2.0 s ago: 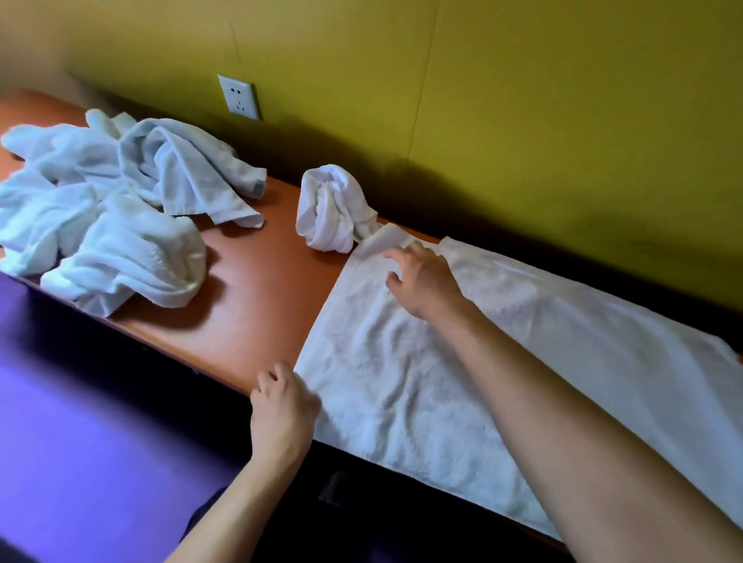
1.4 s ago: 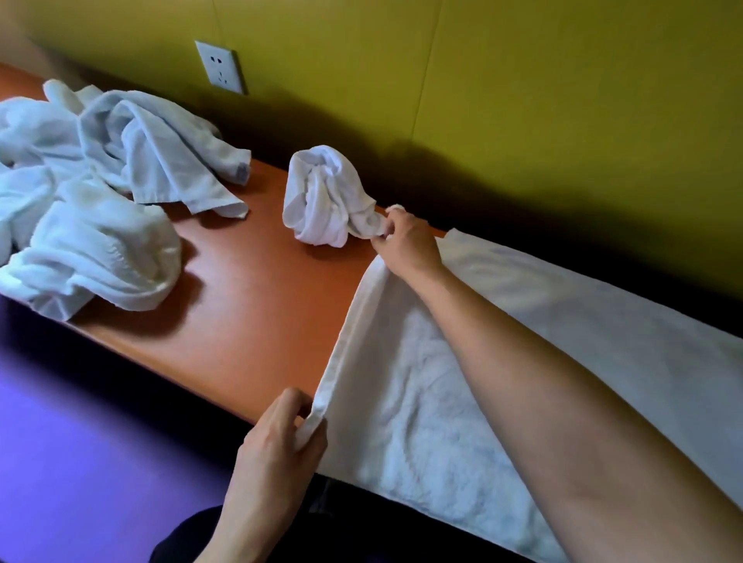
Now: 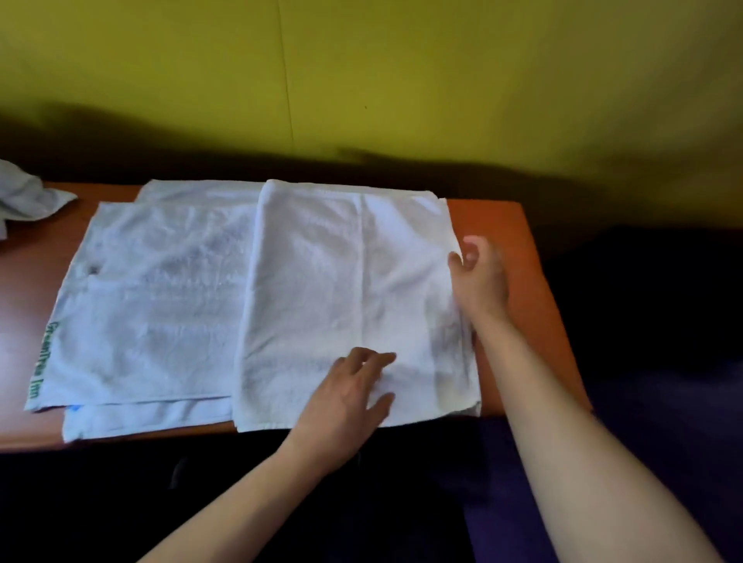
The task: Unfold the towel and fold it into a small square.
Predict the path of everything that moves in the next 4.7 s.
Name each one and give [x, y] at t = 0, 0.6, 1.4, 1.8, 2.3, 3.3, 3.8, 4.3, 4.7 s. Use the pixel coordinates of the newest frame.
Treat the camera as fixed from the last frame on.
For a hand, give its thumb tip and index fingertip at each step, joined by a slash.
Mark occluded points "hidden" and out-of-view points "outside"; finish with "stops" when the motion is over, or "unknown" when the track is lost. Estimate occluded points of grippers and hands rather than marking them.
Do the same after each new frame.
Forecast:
plain white towel: [358, 304] [360, 295] [358, 293] [351, 327] [344, 301] [342, 287] [286, 303] [323, 267] [353, 291]
left hand: [392, 395]/[394, 358] [256, 403]/[238, 393] [243, 391]/[246, 395] [197, 454]/[191, 461] [171, 395]/[187, 368] [239, 313]/[217, 305] [171, 315]/[166, 318] [371, 303]/[364, 285] [317, 330]/[317, 300]
right hand: [451, 254]/[462, 241] [467, 402]/[489, 411] [411, 391]/[396, 393] [493, 421]/[493, 417] [501, 352]/[488, 338] [337, 304]/[344, 285] [312, 338]/[315, 316] [347, 256]/[347, 264] [392, 297]/[410, 295]

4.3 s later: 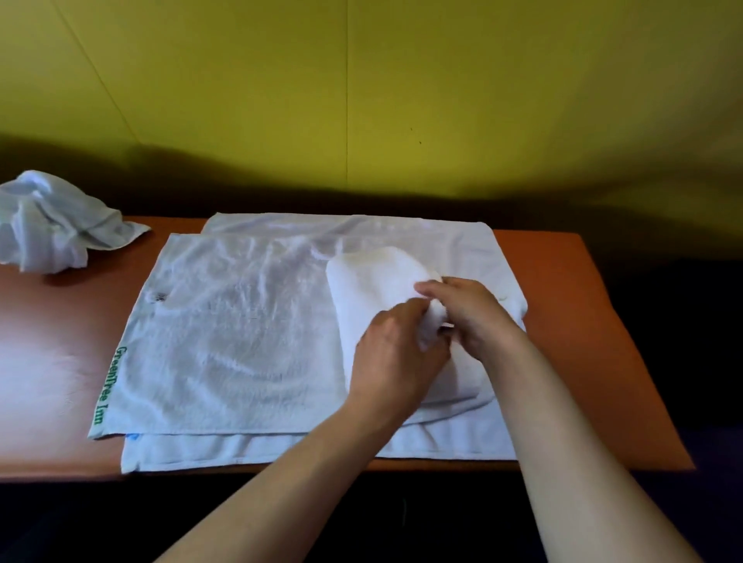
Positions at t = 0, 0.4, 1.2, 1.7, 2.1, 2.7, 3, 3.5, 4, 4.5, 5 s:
plain white towel: [383, 296] [410, 322] [436, 314] [578, 262] [554, 262] stops
white towel with green lettering: [261, 334] [261, 334] [261, 334] [261, 334] [261, 334] [261, 334] [261, 334] [261, 334] [301, 334] [284, 335] [260, 334]
left hand: [444, 334]/[435, 314] [380, 362]/[380, 331] [434, 334]/[410, 311] [571, 273]/[543, 221] [548, 283]/[539, 252] [541, 284]/[529, 251] [526, 302]/[513, 271] [467, 390]/[474, 381] [508, 352]/[495, 337] [400, 342]/[401, 343] [137, 358]/[137, 406]
right hand: [413, 284]/[411, 292] [453, 329]/[472, 327] [484, 331]/[482, 323] [621, 271]/[629, 267] [574, 291]/[584, 269] [569, 292]/[575, 272] [573, 294]/[584, 273] [527, 346]/[536, 354] [518, 308]/[529, 327] [453, 260]/[453, 258] [243, 205]/[240, 222]

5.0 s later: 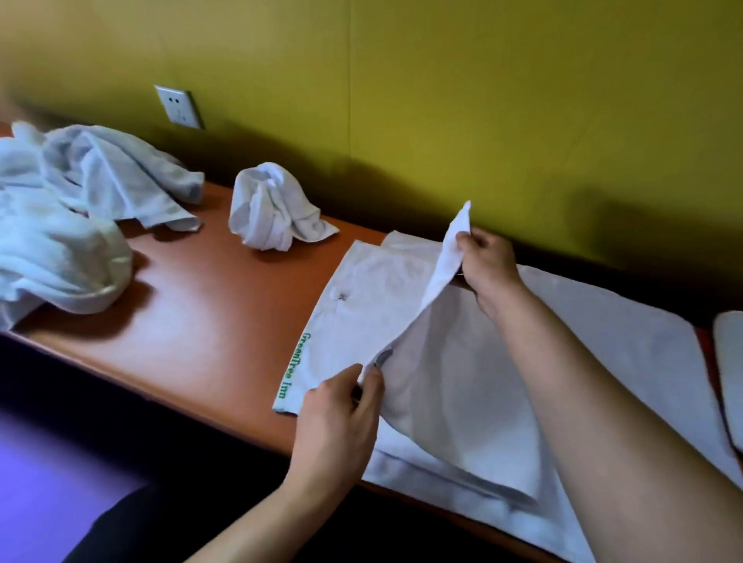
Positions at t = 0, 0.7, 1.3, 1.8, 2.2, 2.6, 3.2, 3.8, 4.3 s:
white towel with green lettering: [418, 360] [394, 347] [402, 391] [410, 372] [421, 337] [434, 344] [406, 329] [350, 293] [362, 316]
left hand: [371, 362]/[350, 404] [289, 384]/[268, 379] [273, 408]/[250, 387] [291, 395]/[292, 377] [347, 258]/[336, 275] [362, 326]/[362, 313] [340, 351]/[338, 317] [286, 318]/[296, 335] [335, 331]/[323, 331]
right hand: [458, 236]/[450, 251] [492, 397]/[517, 408] [534, 498]/[546, 487] [550, 453]/[548, 457] [539, 318]/[537, 332] [533, 349]/[547, 355] [478, 319]/[482, 321] [320, 307]/[333, 309] [388, 323]/[396, 322]

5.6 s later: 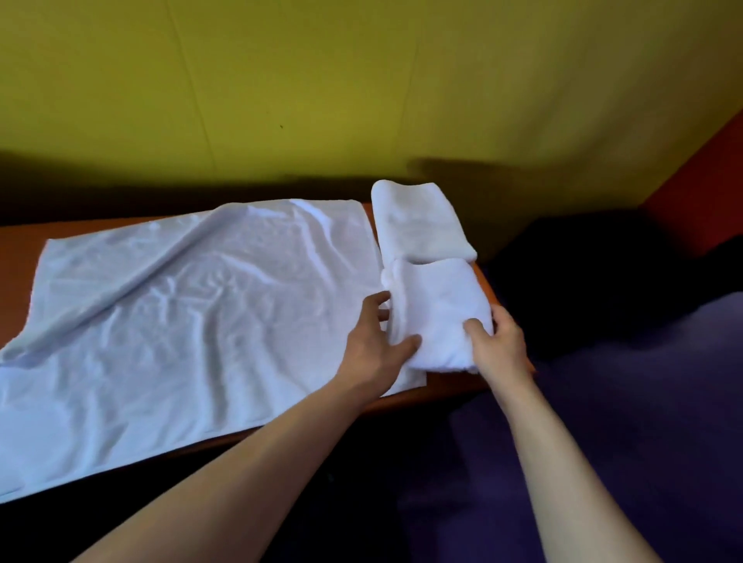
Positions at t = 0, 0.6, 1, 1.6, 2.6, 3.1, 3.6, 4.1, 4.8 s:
white towel with green lettering: [439, 316] [469, 309] stops
white towel with blue tag: [209, 325] [209, 325] [209, 325] [176, 346] [178, 310] [202, 301] [187, 317] [187, 317] [133, 341]
left hand: [418, 339]/[391, 297] [301, 383]/[301, 355] [151, 470]/[129, 397] outside outside outside [117, 346]/[118, 306] [104, 368]/[107, 325] outside
right hand: [468, 322]/[469, 312] [422, 333]/[431, 302] [351, 405]/[361, 356] [420, 395]/[396, 374] [359, 218]/[365, 223] [345, 217]/[355, 214] [296, 290]/[305, 268] [355, 343]/[395, 338] [195, 282]/[193, 281]

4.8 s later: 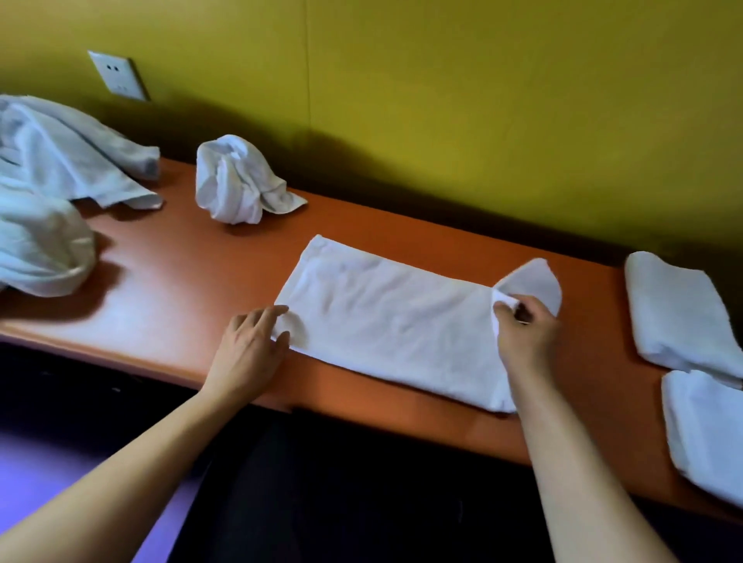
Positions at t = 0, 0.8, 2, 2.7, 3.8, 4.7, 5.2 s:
white towel with blue tag: [406, 325] [364, 308] [426, 331] [421, 368] [432, 368] [594, 399] [669, 422]
left hand: [282, 338]/[284, 312] [249, 289]/[274, 315] [410, 405]/[417, 392] [356, 411]/[365, 405] [375, 351]/[352, 334] [530, 379]/[532, 375] [628, 403]/[634, 430]
right hand: [499, 304]/[497, 303] [279, 313]/[273, 301] [432, 414]/[436, 392] [496, 434]/[495, 417] [501, 362]/[510, 372] [657, 379]/[632, 371] [678, 404]/[678, 386]

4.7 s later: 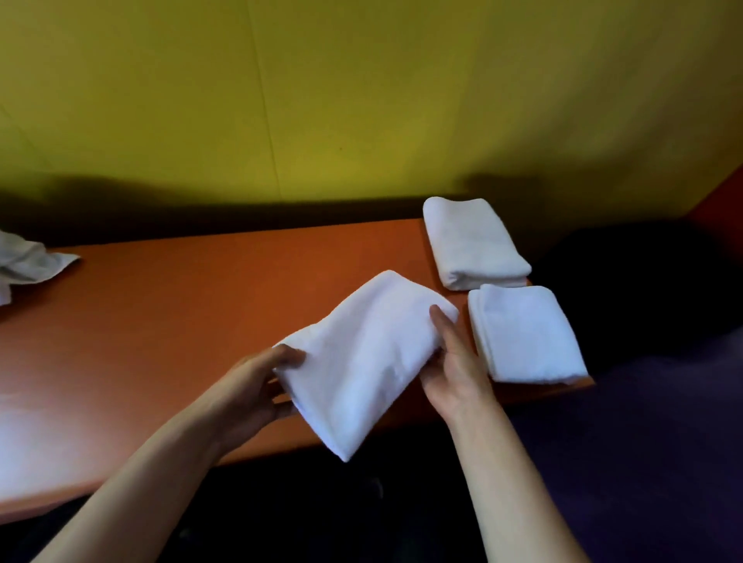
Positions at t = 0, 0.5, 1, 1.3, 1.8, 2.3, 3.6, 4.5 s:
white towel with blue tag: [366, 354] [419, 349] [495, 222] [478, 226] [472, 221] stops
small balled-up white towel: [26, 260] [26, 260] [26, 260] [26, 260] [26, 260] [26, 260] [26, 260] [214, 337]
left hand: [307, 360]/[318, 353] [395, 345]/[411, 365] [476, 216]/[462, 220] [471, 240]/[446, 219] [464, 241]/[442, 233] [370, 282]/[368, 259] [19, 296]/outside [155, 399]/[150, 348]
right hand: [422, 311]/[414, 310] [446, 325]/[449, 308] [515, 213]/[529, 198] [494, 227]/[507, 219] [495, 233]/[503, 224] [408, 278]/[404, 249] [62, 307]/[60, 280] [189, 402]/[211, 355]

